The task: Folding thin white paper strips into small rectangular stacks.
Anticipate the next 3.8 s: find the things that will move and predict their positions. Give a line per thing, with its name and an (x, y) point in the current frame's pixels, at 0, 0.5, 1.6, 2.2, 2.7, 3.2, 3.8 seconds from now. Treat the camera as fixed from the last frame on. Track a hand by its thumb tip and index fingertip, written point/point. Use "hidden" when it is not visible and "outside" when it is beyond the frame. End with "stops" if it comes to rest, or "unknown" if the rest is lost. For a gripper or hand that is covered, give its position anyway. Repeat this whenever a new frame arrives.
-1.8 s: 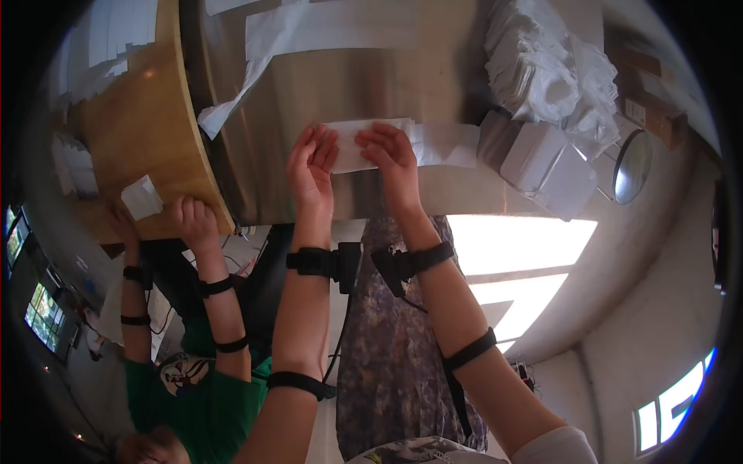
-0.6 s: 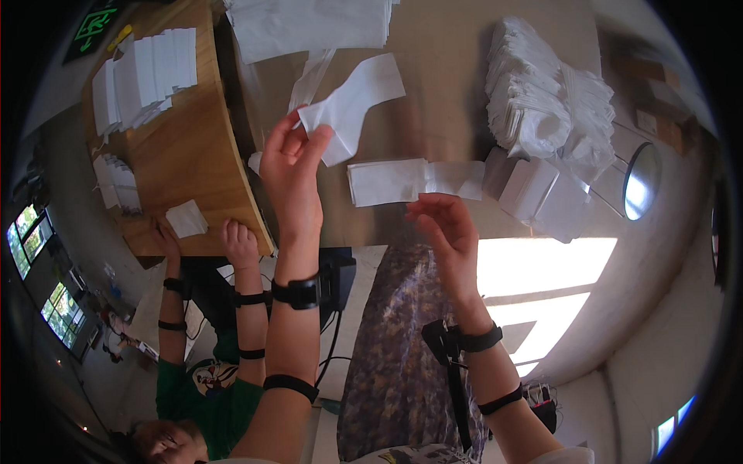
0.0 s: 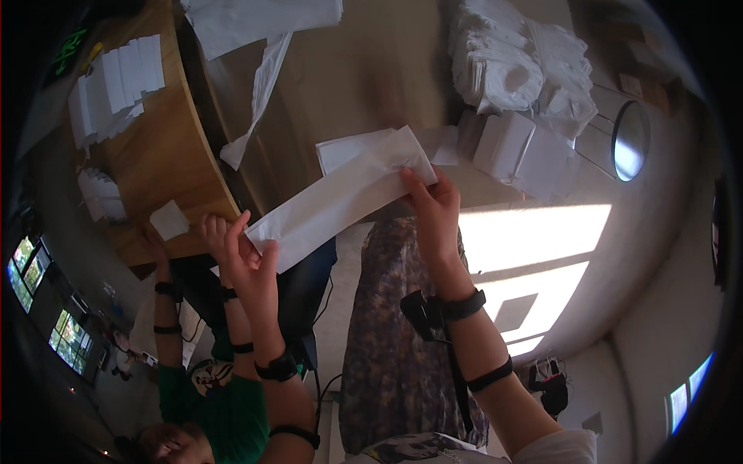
thin white paper strip: (340, 200) (378, 235) (426, 204) (420, 202) (403, 194) (289, 177) (339, 162)
thin white paper strip: (340, 200) (377, 235) (423, 204) (418, 202) (359, 221) (262, 182) (294, 170)
left hand: (275, 243)/(254, 214) (326, 224)/(304, 163) (431, 246)/(432, 234) (427, 247)/(427, 236) (327, 239)/(332, 208) (261, 208)/(257, 206) (278, 183)/(278, 179)
right hand: (408, 171)/(401, 164) (421, 251)/(407, 240) (444, 259)/(446, 216) (435, 253)/(443, 226) (403, 232)/(408, 221) (316, 185)/(316, 184) (368, 172)/(371, 173)

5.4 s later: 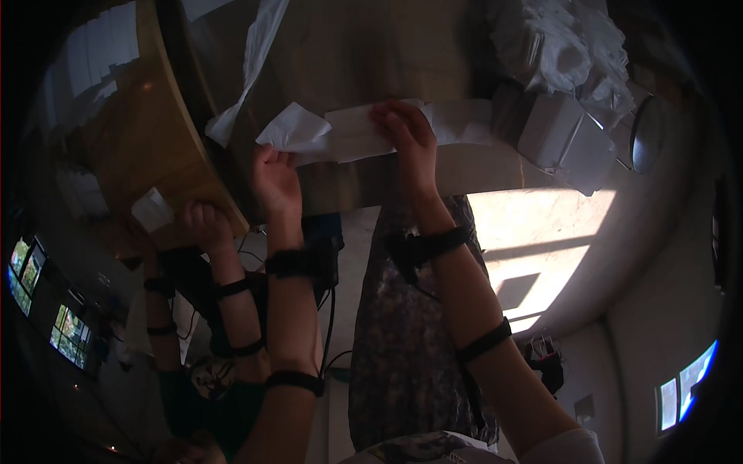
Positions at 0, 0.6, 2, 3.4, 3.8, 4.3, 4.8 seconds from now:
thin white paper strip: (346, 135) (335, 133) (324, 136) stops
thin white paper strip: (294, 130) (283, 143) (260, 159) (271, 165) (271, 164) (271, 166) (281, 166)
left hand: (263, 148)/(267, 139) (255, 165)/(259, 158) (222, 185)/(227, 175) (259, 198)/(261, 198) (238, 196)/(243, 196) (247, 196)/(247, 197) (257, 198)/(256, 201)
right hand: (392, 115)/(388, 104) (357, 129)/(353, 114) (479, 138)/(488, 140) (458, 152)/(466, 147) (473, 138)/(482, 143) (378, 167)/(380, 160) (364, 153)/(371, 148)

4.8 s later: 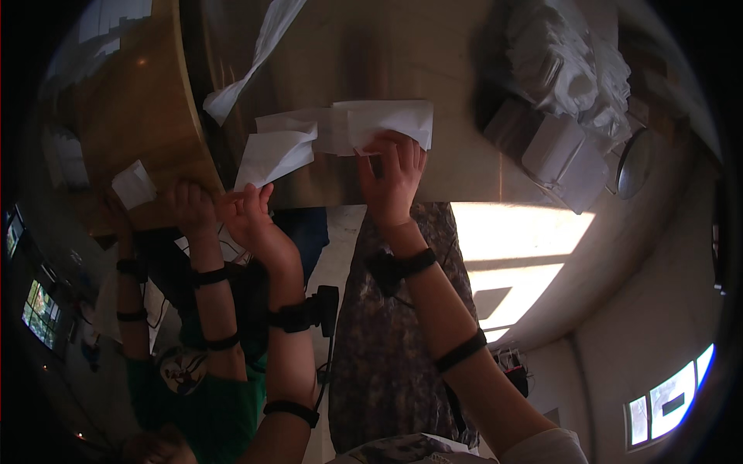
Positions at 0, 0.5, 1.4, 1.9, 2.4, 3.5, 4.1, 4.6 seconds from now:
stack of folded white paper: (381, 125) (380, 125) (390, 124) (390, 124) (389, 125) (393, 116) stops
thin white paper strip: (325, 130) (369, 124) hidden hidden hidden hidden hidden hidden
thin white paper strip: (276, 155) (290, 128) (278, 93) (283, 97) (286, 100) (283, 98) (378, 130) (389, 133)
left hand: (247, 186)/(246, 190) (257, 147)/(252, 149) (348, 97)/(336, 82) (347, 116)/(332, 101) (358, 125)/(335, 104) (301, 120)/(287, 118) (299, 160)/(266, 145) (342, 138)/(313, 119)
right hand: (363, 152)/(372, 148) (405, 117)/(413, 99) (425, 140)/(444, 123) (419, 134)/(440, 118) (421, 134)/(440, 118) (316, 135)/(331, 118) (401, 132)/(408, 127) (431, 135)/(436, 132)

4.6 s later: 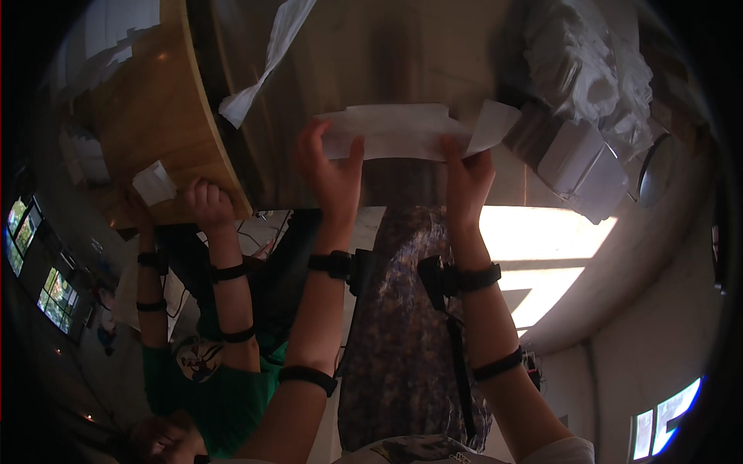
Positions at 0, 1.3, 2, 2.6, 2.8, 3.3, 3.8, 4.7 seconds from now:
thin white paper strip: (406, 136) (421, 134) (410, 132) (420, 134) (422, 134) (407, 133) (392, 134) (394, 132)
left hand: (360, 140)/(329, 122) (358, 133)/(326, 116) (350, 135)/(320, 117) (349, 158)/(342, 141) (344, 157)/(342, 149) (294, 155)/(287, 152) (308, 145)/(289, 139) (310, 144)/(296, 139)
right hand: (448, 139)/(455, 135) (480, 150)/(480, 164) (398, 157)/(401, 148) (381, 120)/(376, 116) (382, 121)/(377, 116) (379, 121)/(374, 115) (383, 162)/(381, 166) (368, 159)/(367, 170)

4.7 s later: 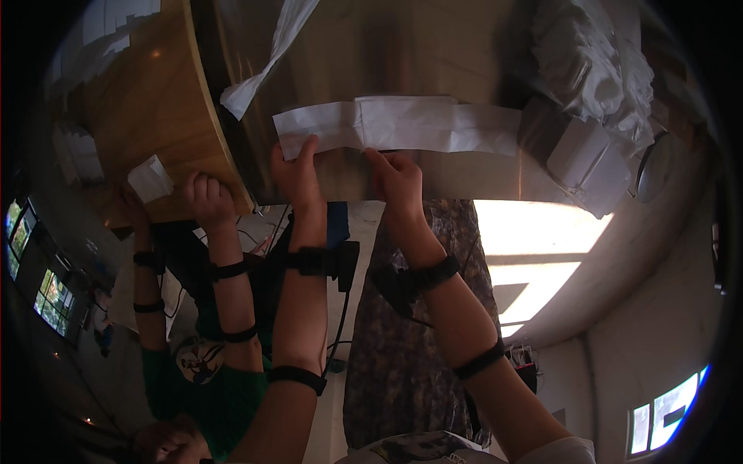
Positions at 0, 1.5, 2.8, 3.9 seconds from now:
thin white paper strip: (398, 124) (416, 122) stops
left hand: (313, 136)/(297, 132) (380, 168)/(377, 151) (371, 157)/(339, 136) (379, 151)/(338, 127)
right hand: (373, 152)/(371, 163) (409, 132)/(415, 130) (422, 126)/(430, 125) (427, 127)/(435, 124)

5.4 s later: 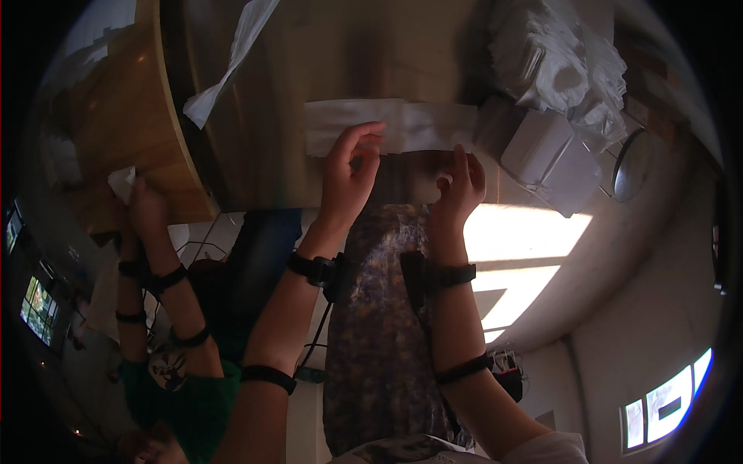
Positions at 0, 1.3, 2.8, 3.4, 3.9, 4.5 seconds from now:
stack of folded white paper: (352, 123) (358, 131) (380, 125) (390, 136) (315, 169) (321, 146)
thin white paper strip: (397, 128) (365, 131) hidden hidden hidden hidden
left hand: (375, 150)/(382, 128) (336, 126)/(326, 122) (350, 127)/(333, 122) (383, 166)/(369, 151) (293, 187)/(284, 172) (307, 160)/(295, 146)
right hand: (460, 152)/(460, 154) (424, 141)/(424, 126) (399, 127)/(415, 118) (413, 124)/(396, 103) (343, 153)/(332, 134) (359, 136)/(337, 123)

